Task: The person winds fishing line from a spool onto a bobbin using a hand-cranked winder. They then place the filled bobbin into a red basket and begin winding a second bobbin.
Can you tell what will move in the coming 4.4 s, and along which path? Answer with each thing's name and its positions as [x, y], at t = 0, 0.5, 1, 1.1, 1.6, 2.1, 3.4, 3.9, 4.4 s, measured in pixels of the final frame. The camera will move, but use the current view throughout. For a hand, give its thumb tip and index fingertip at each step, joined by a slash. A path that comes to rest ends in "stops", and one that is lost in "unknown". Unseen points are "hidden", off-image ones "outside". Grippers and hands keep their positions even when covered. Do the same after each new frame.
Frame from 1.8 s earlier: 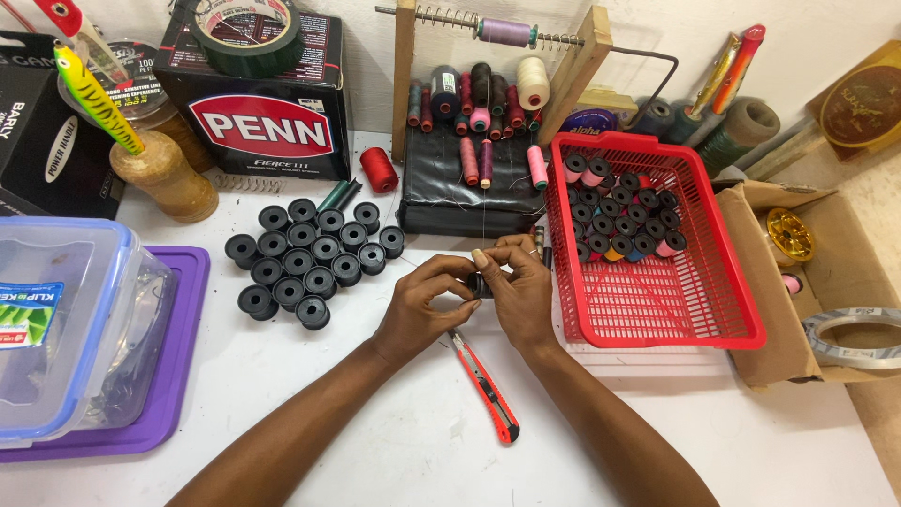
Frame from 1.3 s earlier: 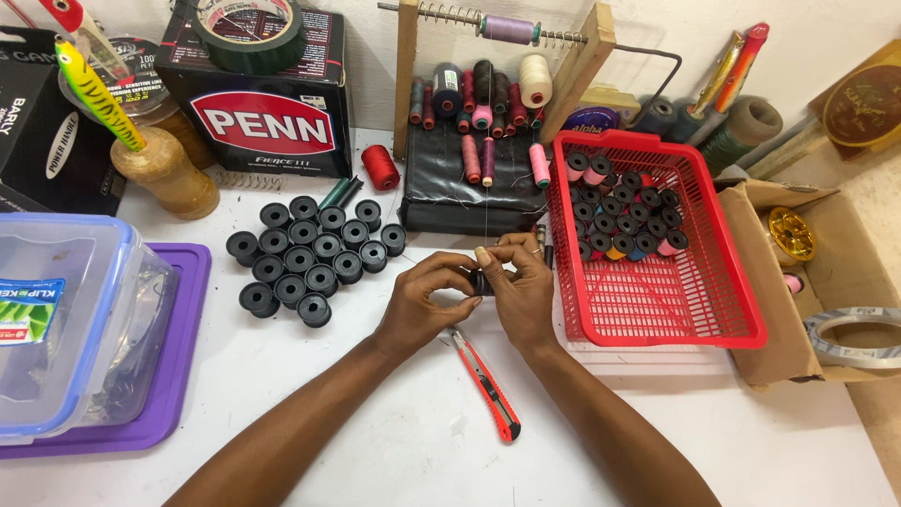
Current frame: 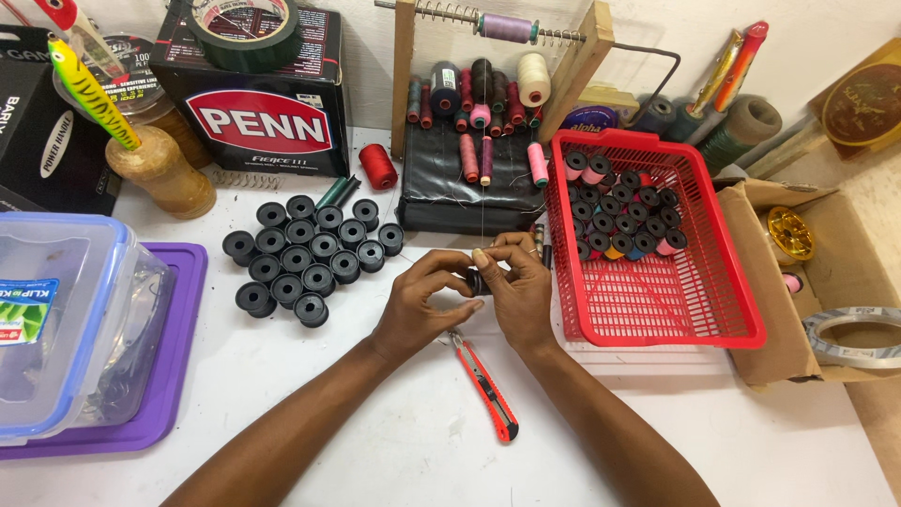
left hand: [480, 300]/[469, 293] [478, 295]/[470, 292] [479, 296]/[471, 292] [480, 298]/[466, 290] [481, 298]/[470, 293] [479, 294]/[467, 291] [480, 300]/[463, 292] [483, 303]/[459, 283] [480, 297]/[457, 273]

